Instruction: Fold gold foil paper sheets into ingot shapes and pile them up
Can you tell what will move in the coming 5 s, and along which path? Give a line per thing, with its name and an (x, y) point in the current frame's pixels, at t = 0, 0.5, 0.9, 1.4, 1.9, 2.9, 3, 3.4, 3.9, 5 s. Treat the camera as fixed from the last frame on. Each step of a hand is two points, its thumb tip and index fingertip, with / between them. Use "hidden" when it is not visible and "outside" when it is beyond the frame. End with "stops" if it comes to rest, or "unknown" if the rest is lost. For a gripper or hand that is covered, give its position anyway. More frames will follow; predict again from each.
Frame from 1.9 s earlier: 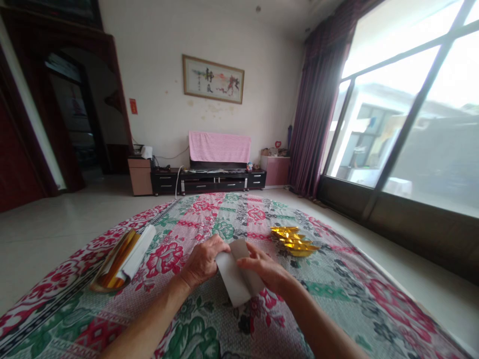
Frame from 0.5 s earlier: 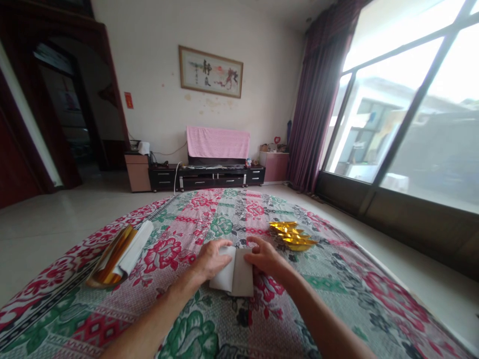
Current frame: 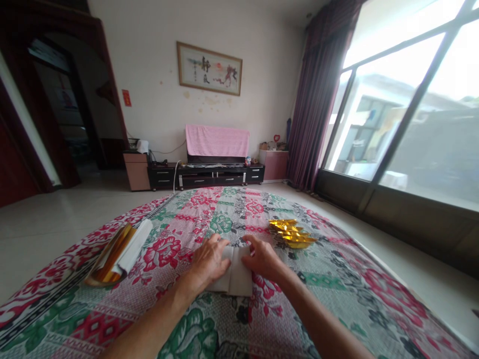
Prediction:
gold foil sheet with white back: (235, 273) (235, 273) (233, 275) (229, 270) (227, 274) (223, 277) (223, 276) (226, 277) (227, 275) (228, 274)
left hand: (227, 259)/(230, 244) (230, 260)/(233, 264) (231, 266)/(233, 265) (227, 261)/(237, 236) (224, 263)/(238, 241) (223, 254)/(233, 234) (225, 255)/(233, 234) (227, 258)/(238, 243) (220, 267)/(235, 250) (223, 267)/(231, 269)
right hand: (248, 258)/(241, 240) (248, 246)/(246, 235) (249, 250)/(240, 235) (239, 257)/(232, 243) (233, 261)/(231, 260) (229, 271)/(228, 262) (229, 271)/(228, 262) (228, 271)/(228, 261) (227, 271)/(228, 260) (246, 295)/(226, 285)

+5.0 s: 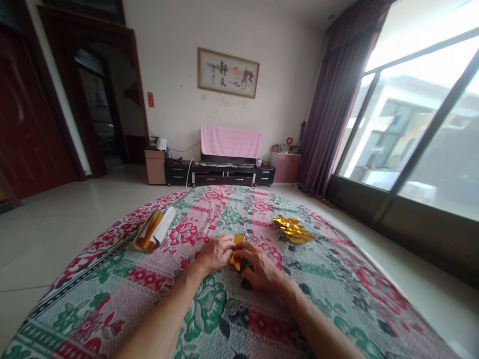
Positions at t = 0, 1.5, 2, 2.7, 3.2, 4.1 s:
left hand: (231, 250)/(238, 252) (228, 254)/(234, 254) (227, 261)/(231, 261) (235, 266)/(233, 259) (234, 269)/(232, 259) (232, 259)/(231, 255)
right hand: (249, 271)/(234, 261) (241, 265)/(232, 265) (244, 274)/(232, 273) (248, 270)/(234, 269) (251, 253)/(242, 252) (247, 246)/(247, 249)

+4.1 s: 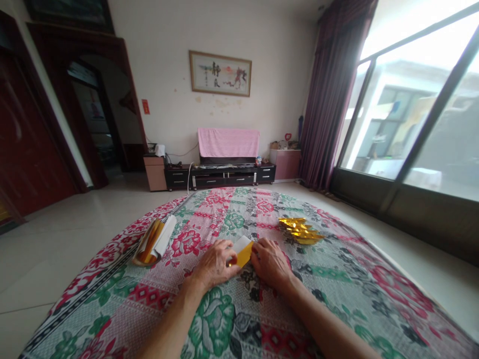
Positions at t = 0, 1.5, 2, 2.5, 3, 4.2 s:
left hand: (238, 268)/(237, 263) (227, 268)/(233, 264) (227, 263)/(232, 264) (230, 264)/(233, 265) (230, 264)/(232, 265) (226, 262)/(230, 264)
right hand: (253, 252)/(254, 254) (241, 264)/(236, 266) (244, 263)/(240, 265) (242, 267)/(238, 268) (240, 268)/(240, 273) (239, 257)/(239, 262)

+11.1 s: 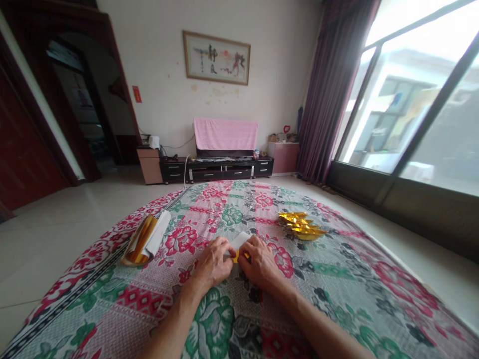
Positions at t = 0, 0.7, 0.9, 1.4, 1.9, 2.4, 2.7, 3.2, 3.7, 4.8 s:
gold foil sheet with white back: (239, 245) (237, 248) (237, 249) (242, 248) (244, 258) (238, 259) (239, 253) (240, 253) (240, 249) (242, 248)
left hand: (227, 258)/(234, 257) (221, 259)/(233, 251) (221, 257)/(233, 249) (231, 257)/(236, 253) (233, 257)/(238, 259) (239, 259)/(239, 256) (237, 256)/(239, 253) (223, 263)/(235, 259) (228, 264)/(237, 259) (234, 265)/(238, 266)
right hand: (242, 255)/(240, 256) (251, 243)/(244, 228) (251, 246)/(242, 233) (256, 248)/(249, 232) (255, 252)/(247, 240) (256, 255)/(244, 253) (258, 276)/(243, 273) (249, 270)/(241, 272) (250, 263)/(243, 265) (253, 279)/(245, 274)

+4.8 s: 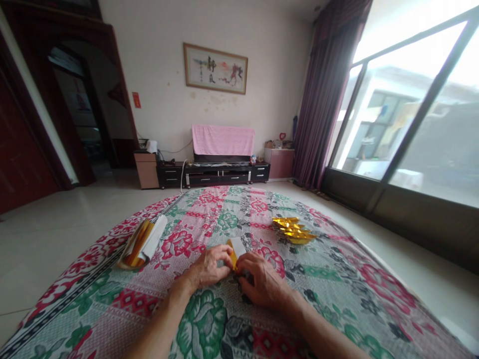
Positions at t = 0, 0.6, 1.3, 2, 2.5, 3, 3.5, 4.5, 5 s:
right hand: (246, 281)/(238, 277) (250, 277)/(238, 278) (252, 277)/(241, 281) stops

